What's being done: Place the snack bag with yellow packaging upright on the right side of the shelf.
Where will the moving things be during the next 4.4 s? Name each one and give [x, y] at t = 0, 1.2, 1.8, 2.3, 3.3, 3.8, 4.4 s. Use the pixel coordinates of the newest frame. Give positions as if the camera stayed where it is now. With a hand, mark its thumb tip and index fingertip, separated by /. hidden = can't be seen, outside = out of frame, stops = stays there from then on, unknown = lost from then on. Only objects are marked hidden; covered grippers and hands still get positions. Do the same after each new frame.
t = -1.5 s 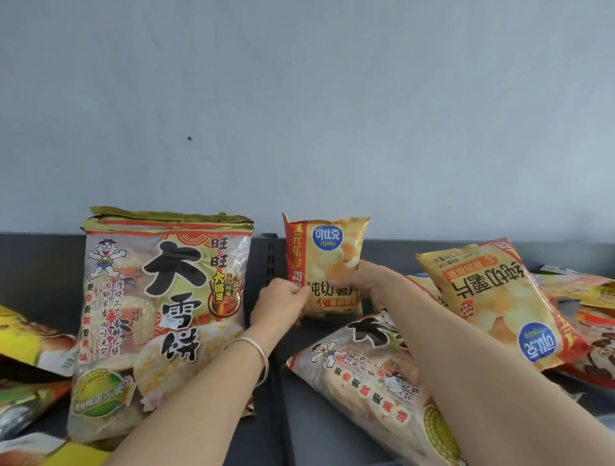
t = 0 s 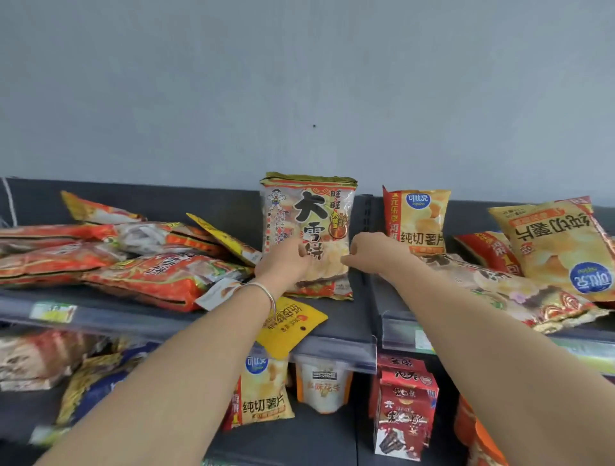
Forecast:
red Want Want rice cracker bag: [168, 238] [130, 231] [129, 230] [163, 213] [176, 220] [178, 209] [196, 171]
yellow walnut pouch: [226, 240] [204, 228] [233, 226] stops
left hand: [309, 251]/[305, 256] [176, 246]/[179, 219] [168, 238]/[163, 211] [155, 207]/[147, 205] [167, 209]/[148, 189] [164, 200]/[157, 191] [169, 202]/[176, 209]
right hand: [342, 257]/[355, 255] [199, 233]/[209, 245] [167, 226]/[168, 234] [200, 199]/[188, 178] [178, 199]/[183, 184] [200, 183]/[196, 174] [234, 183]/[249, 179]

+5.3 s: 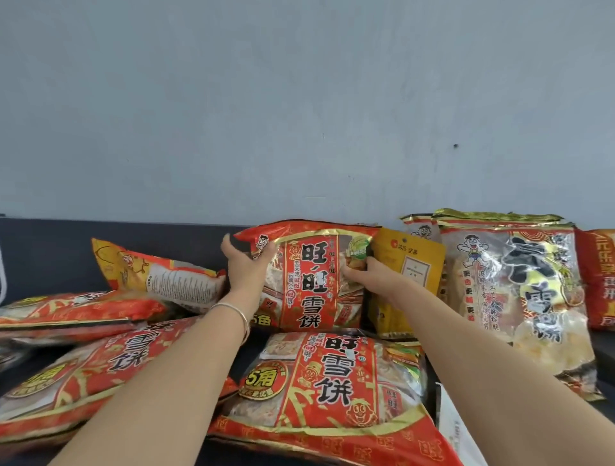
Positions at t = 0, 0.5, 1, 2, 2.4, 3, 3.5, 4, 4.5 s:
red Want Want rice cracker bag: [307, 277] [311, 280] [310, 280] [302, 233] stops
red Want Want rice cracker bag: [332, 394] [332, 394] [332, 394] [327, 340] [318, 312] [311, 307] [304, 305] stops
left hand: [274, 241]/[231, 231] [281, 255]/[259, 243] [300, 289]/[298, 263] [298, 297]/[279, 285] [308, 323]/[273, 257] [300, 345]/[325, 273] [223, 331]/[227, 299] [103, 324]/[109, 298] [122, 285]/[132, 270]
right hand: [335, 265]/[352, 264] [349, 255]/[366, 269] [359, 318]/[368, 331] [338, 254]/[337, 262] [326, 258]/[334, 237] [342, 269]/[369, 241] [272, 292]/[271, 278] [155, 305]/[164, 282] [163, 280]/[169, 250]

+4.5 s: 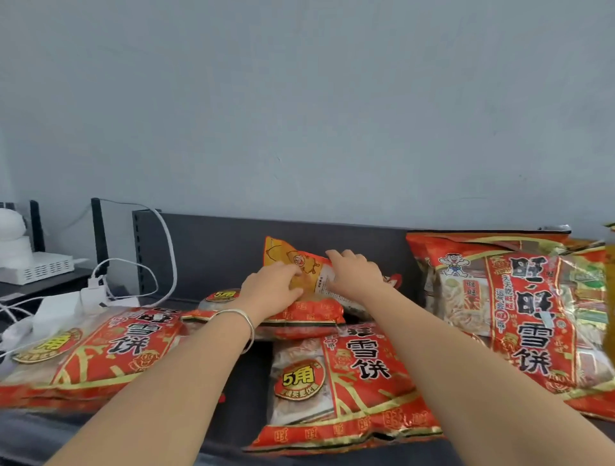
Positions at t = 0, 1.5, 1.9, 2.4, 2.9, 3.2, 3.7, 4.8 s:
red Want Want rice cracker bag: [279, 313] [279, 313] [279, 313] [279, 313] [279, 313] [280, 313] [275, 300] [328, 274]
red and yellow Wangzai mini bun bag: [317, 273] outside outside outside stops
left hand: [304, 284]/[304, 269] outside outside [537, 372]/[521, 345] [307, 312]/[304, 286] [276, 279]/[276, 282] [243, 275]/[231, 275] [298, 261]/[280, 241]
right hand: [331, 281]/[328, 250] outside outside [550, 349]/[530, 338] [339, 296]/[346, 286] [308, 280]/[322, 306] [299, 289]/[308, 275] [358, 260]/[378, 278]

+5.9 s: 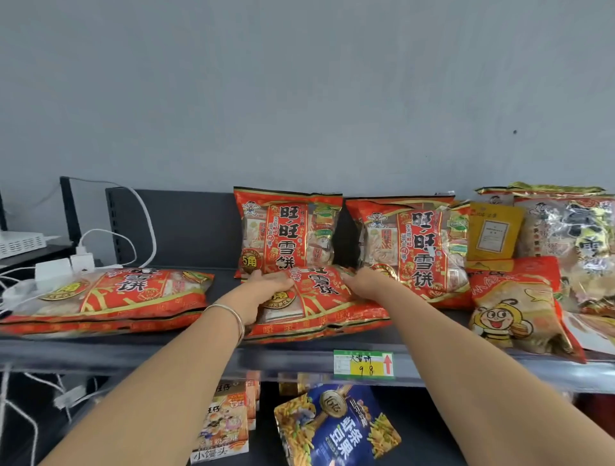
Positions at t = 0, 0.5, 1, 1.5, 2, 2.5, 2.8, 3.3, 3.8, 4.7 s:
red Want Want rice cracker bag: [309, 305] [300, 273] [283, 253] [284, 250] stops
red Want Want rice cracker bag: [115, 300] [115, 300] [115, 300] [115, 300] [115, 300] [142, 300] [138, 295] [160, 252] [248, 248] [266, 270]
left hand: [303, 281]/[264, 271] [276, 261]/[255, 214] [272, 269]/[258, 224] [277, 275]/[275, 227] [196, 282]/[194, 248] [98, 271]/[92, 277] [95, 264]/[85, 278] [118, 227]/[107, 227] [212, 236]/[183, 212] [371, 270]/[369, 244]
right hand: [342, 272]/[355, 279] [329, 258]/[336, 272] [298, 263]/[335, 229] [313, 268]/[326, 228] [240, 262]/[245, 255] [172, 271]/[196, 275] [156, 265]/[200, 249] [190, 220]/[202, 229] [286, 217]/[328, 204] [385, 256]/[394, 235]

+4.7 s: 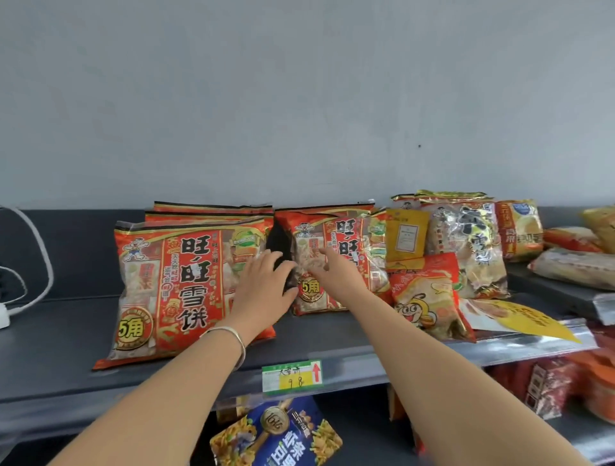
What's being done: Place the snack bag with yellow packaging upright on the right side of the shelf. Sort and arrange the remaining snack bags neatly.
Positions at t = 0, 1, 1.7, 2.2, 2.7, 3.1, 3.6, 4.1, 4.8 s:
red and yellow Wangzai mini bun bag: [428, 296] [424, 293] [575, 241] [585, 257] outside outside outside outside outside
yellow walnut pouch: [514, 319] [514, 319] [542, 315] [540, 313] [552, 245] [611, 205] outside [567, 215] [570, 214]
left hand: [298, 281]/[296, 255] [428, 270]/[403, 267] [513, 298]/[496, 279] [525, 318]/[508, 308] [533, 232]/[528, 240] [588, 194]/[577, 190] [594, 192]/[583, 187] [542, 215]/[551, 178] [600, 195]/[566, 194]
right hand: [312, 265]/[320, 244] [426, 262]/[444, 259] [565, 239]/[581, 240] [581, 253]/[597, 255] outside outside outside outside outside

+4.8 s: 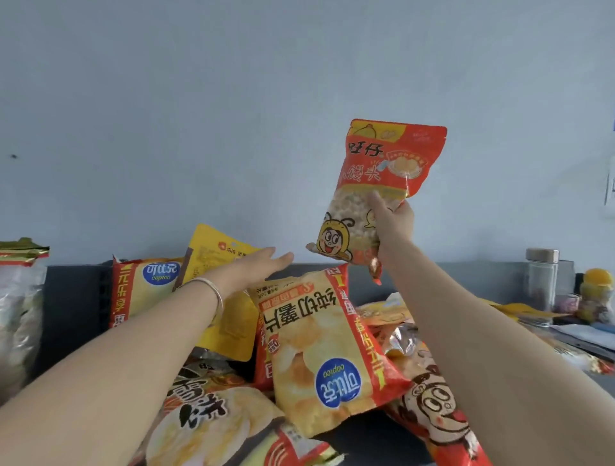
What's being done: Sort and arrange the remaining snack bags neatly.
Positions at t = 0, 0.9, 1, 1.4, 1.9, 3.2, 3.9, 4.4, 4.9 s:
red and yellow Wangzai mini bun bag: [377, 192] [335, 245] [331, 243] [321, 238] stops
yellow walnut pouch: [221, 288] [221, 288] [221, 288] [221, 288] [221, 288] [207, 293] [227, 262] [191, 263] [167, 265]
left hand: [295, 251]/[278, 246] [314, 257]/[303, 253] [314, 258]/[306, 257] [294, 238]/[287, 257] [263, 253]/[263, 260] [142, 303]/[123, 276] [230, 288]/[232, 277] [170, 289]/[157, 275] [129, 295]/[118, 275]
right hand: [370, 191]/[378, 198] [348, 263]/[362, 263] [346, 262]/[354, 262] [351, 259]/[358, 257] [344, 231]/[343, 233] [188, 292]/[218, 281] [207, 252]/[213, 269] [207, 237]/[202, 243] [197, 264]/[202, 252]

